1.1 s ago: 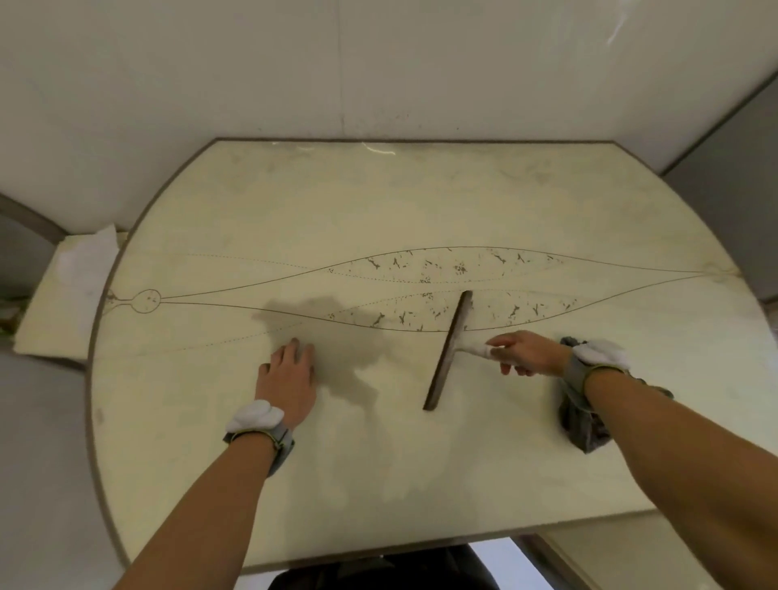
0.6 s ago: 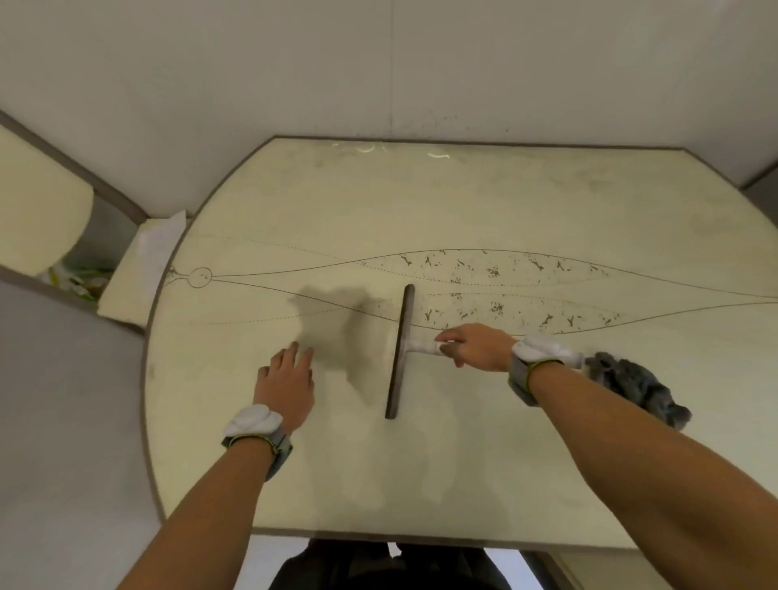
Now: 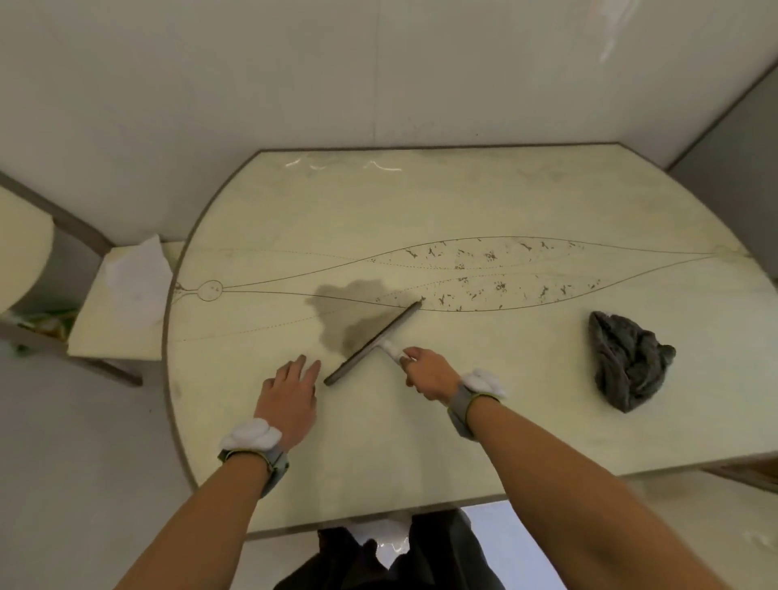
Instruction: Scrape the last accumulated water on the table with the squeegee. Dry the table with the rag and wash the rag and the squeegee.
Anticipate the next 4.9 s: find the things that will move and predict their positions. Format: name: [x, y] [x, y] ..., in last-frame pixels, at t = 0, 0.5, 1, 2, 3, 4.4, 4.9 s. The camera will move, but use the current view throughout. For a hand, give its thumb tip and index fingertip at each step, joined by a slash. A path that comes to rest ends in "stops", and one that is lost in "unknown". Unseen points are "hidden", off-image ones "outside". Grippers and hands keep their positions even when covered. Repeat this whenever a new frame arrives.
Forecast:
squeegee with white handle: [381, 343] [541, 399] [682, 455] [632, 430] stops
dark gray rag: [628, 359] [628, 359] [628, 359] [550, 356] [350, 351] [347, 285] [346, 281]
left hand: [310, 391]/[313, 363] [395, 376]/[404, 348] [552, 399]/[561, 376] [490, 354]/[461, 341] [302, 350]/[253, 347] [310, 274]/[299, 272] [314, 296]/[315, 287]
right hand: [400, 354]/[399, 369] [563, 422]/[572, 430] [706, 472]/[708, 489] [554, 358]/[546, 330] [436, 333]/[459, 330] [380, 264]/[381, 255] [392, 299]/[372, 275]

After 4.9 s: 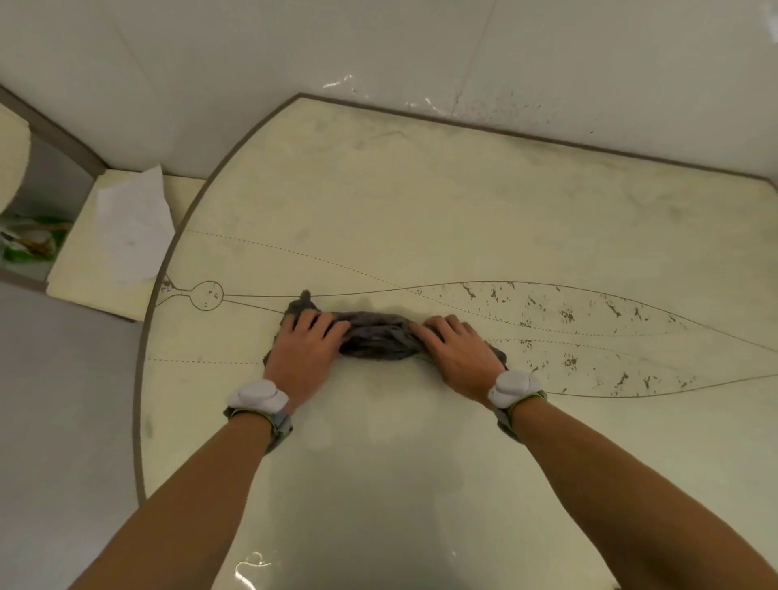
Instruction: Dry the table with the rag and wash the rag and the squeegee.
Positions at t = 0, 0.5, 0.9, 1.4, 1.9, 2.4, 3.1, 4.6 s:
dark gray rag: [383, 336] [386, 300] [383, 370] [427, 382] [374, 276] [397, 441] [546, 574] outside
left hand: [337, 339]/[340, 323] [356, 312]/[348, 284] [348, 360]/[343, 349] [370, 370]/[369, 351] [318, 305]/[319, 273] [371, 431]/[364, 395] [513, 557]/[503, 491] outside
right hand: [433, 354]/[416, 320] [402, 308]/[405, 274] [400, 377]/[408, 342] [461, 379]/[475, 342] [426, 298]/[415, 268] [424, 473]/[431, 432] outside outside

